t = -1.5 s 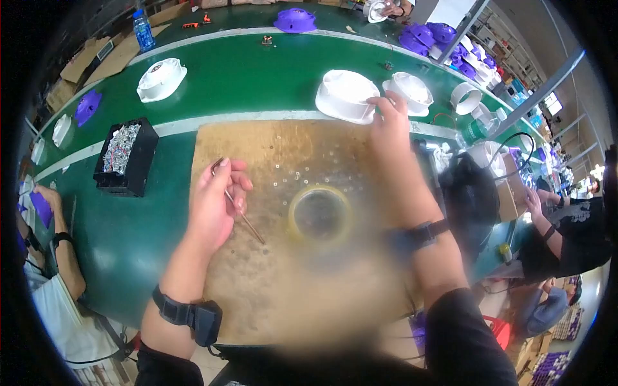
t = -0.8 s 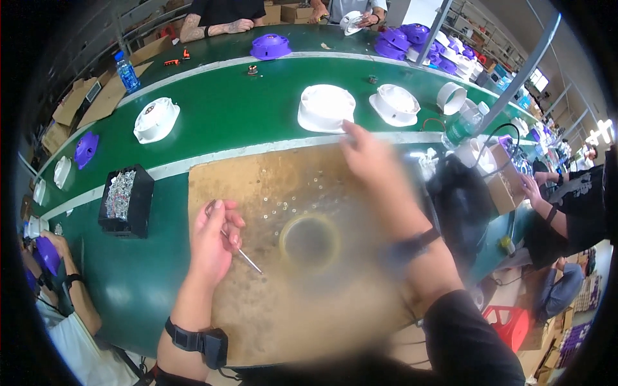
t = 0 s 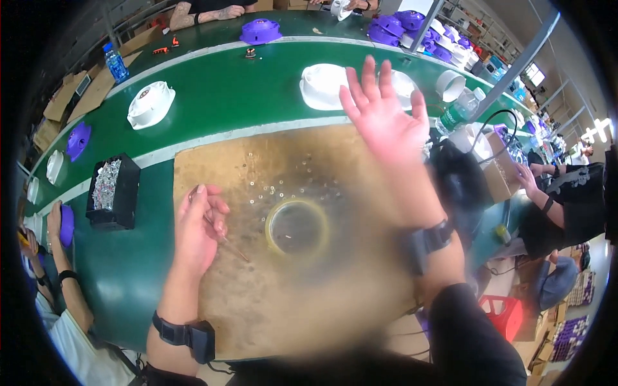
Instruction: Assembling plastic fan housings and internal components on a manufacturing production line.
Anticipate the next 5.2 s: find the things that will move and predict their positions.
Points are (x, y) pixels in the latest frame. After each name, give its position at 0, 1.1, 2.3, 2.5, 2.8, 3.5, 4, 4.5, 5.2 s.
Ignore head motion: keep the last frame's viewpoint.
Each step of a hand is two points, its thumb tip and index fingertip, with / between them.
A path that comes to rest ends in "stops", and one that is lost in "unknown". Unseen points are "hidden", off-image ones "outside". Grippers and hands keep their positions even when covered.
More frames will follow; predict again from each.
long metal hex key: (228, 243) (255, 221) hidden hidden hidden (144, 200) (143, 230) (129, 244) (136, 283)
white plastic fan housing: (151, 104) (151, 104) (151, 104) (151, 104) (157, 102) (191, 136) (254, 167) (208, 190) (122, 262)
left hand: (203, 187)/(217, 190) (292, 220)/(251, 193) (168, 143)/(165, 147) (164, 130)/(159, 121) (175, 123)/(166, 115) (213, 199)/(211, 193) (226, 242)/(228, 224) (204, 260)/(205, 240) (146, 254)/(148, 208)
right hand: (416, 92)/(389, 72) (411, 98)/(305, 64) (364, 114)/(356, 121) (357, 119)/(350, 129) (352, 122)/(345, 133) (338, 111)/(324, 104) (351, 123)/(325, 112) (307, 128)/(291, 118) (243, 201)/(236, 175)

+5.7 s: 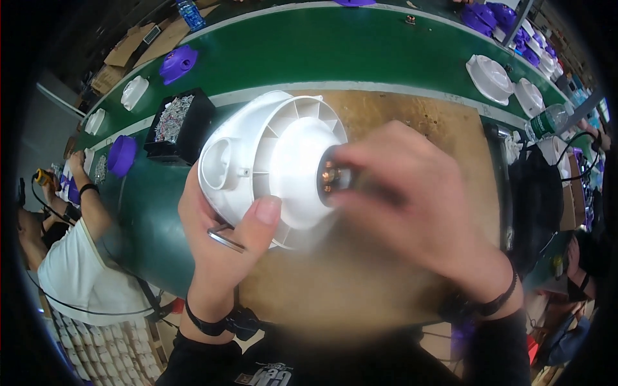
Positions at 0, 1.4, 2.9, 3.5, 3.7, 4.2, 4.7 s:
long metal hex key: (224, 239) (222, 236) (211, 132) (221, 142) (222, 150) (209, 134) (198, 131)
white plastic fan housing: (275, 171) (266, 190) (245, 226) (242, 226) (239, 227) (244, 223) (251, 222)
left hand: (270, 202)/(236, 141) (217, 162)/(243, 170) (169, 150)/(228, 202) (173, 137)/(208, 197) (180, 149)/(225, 209) (182, 144)/(225, 196) (180, 138)/(225, 193)
right hand: (352, 195)/(344, 157) (346, 194)/(353, 155) (300, 260)/(305, 199) (297, 258)/(306, 205) (293, 264)/(297, 188) (296, 257)/(295, 188) (293, 259)/(297, 196)

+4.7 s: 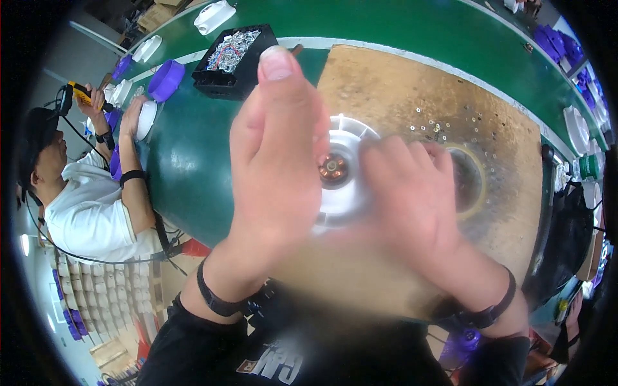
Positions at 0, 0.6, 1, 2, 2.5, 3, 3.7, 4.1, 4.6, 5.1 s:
long metal hex key: (295, 51) (299, 63) (297, 54) hidden hidden hidden hidden hidden hidden (228, 151)
white plastic fan housing: (334, 174) (331, 174) (336, 168) outside outside outside outside stops
white plastic fan housing: (214, 16) (214, 16) (214, 16) (214, 16) (214, 16) (214, 16) (214, 16) (217, 14) outside (224, 59)
left hand: (270, 51)/(304, 132) (245, 58)/(273, 136) (217, 59)/(254, 153) (260, 96)/(268, 123) (267, 100)/(274, 126) (268, 98)/(278, 125) (297, 92)/(316, 105) (296, 107)/(301, 117) (299, 110)/(289, 103) (333, 122)/(242, 52)
right hand: (343, 229)/(368, 161) (342, 230)/(364, 157) (343, 229)/(368, 148) outside outside outside (261, 20)/(257, 8) (263, 20)/(258, 8) (321, 11)/(323, 6) (381, 138)/(356, 127)

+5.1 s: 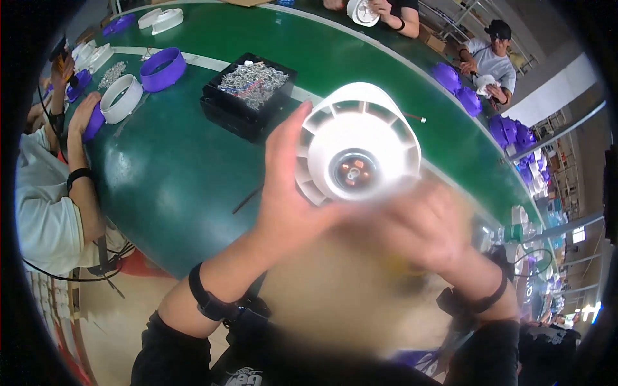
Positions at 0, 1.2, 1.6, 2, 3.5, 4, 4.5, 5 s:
white plastic fan housing: (358, 147) (382, 192) (438, 167) (452, 159) (474, 164) stops
small silver cylindrical motor: hidden hidden (337, 189) (323, 183) (346, 198) (345, 197) (351, 203) (360, 201)
thin red wire with connector: (413, 117) (283, 175) (323, 170) (362, 166) hidden (358, 201) (372, 205) hidden
left hand: (354, 199)/(302, 105) (316, 158)/(348, 147) (341, 174)/(355, 169) (349, 183)/(338, 160) (364, 219)/(354, 182) (365, 221)/(357, 184) (366, 236)/(358, 187) (367, 224)/(338, 175)
right hand: (395, 223)/(390, 216) (358, 247)/(362, 206) (441, 190)/(452, 151) (468, 172)/(474, 146) (404, 203)/(401, 213) (406, 189)/(391, 197) (373, 215)/(410, 219) (377, 212)/(412, 210)

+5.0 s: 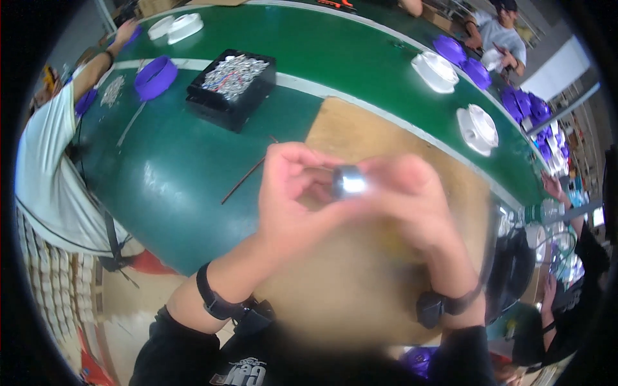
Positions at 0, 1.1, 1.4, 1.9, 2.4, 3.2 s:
small silver cylindrical motor: (350, 182) (374, 181) (295, 145) hidden hidden (406, 98)
thin red wire with connector: hidden (412, 179) (430, 163) (448, 146) (460, 134) (460, 134)
left hand: (356, 207)/(317, 154) (365, 207)/(328, 157) (304, 148)/(284, 119) (318, 152)/(300, 125) (365, 112)/(349, 90) (383, 74)/(371, 60)
right hand: (365, 193)/(407, 188) (375, 187)/(412, 186) (424, 151)/(443, 157) (453, 125)/(462, 128) (479, 142)/(474, 144) (457, 158)/(458, 159)

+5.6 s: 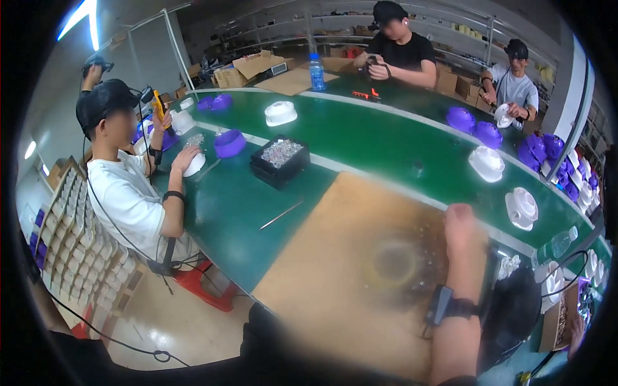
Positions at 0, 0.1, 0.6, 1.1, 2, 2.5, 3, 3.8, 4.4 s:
white plastic fan housing: (280, 114) (280, 114) (280, 114) (280, 114) (280, 114) (292, 122) (299, 129) (386, 193) (381, 203)
right hand: (450, 209)/(452, 209) (448, 208)/(450, 207) (449, 210)/(449, 209) (446, 207)/(446, 205) (447, 217)/(448, 214) (448, 215)/(449, 214) (449, 218)/(450, 217) (443, 186)/(439, 184) (422, 189)/(428, 180)

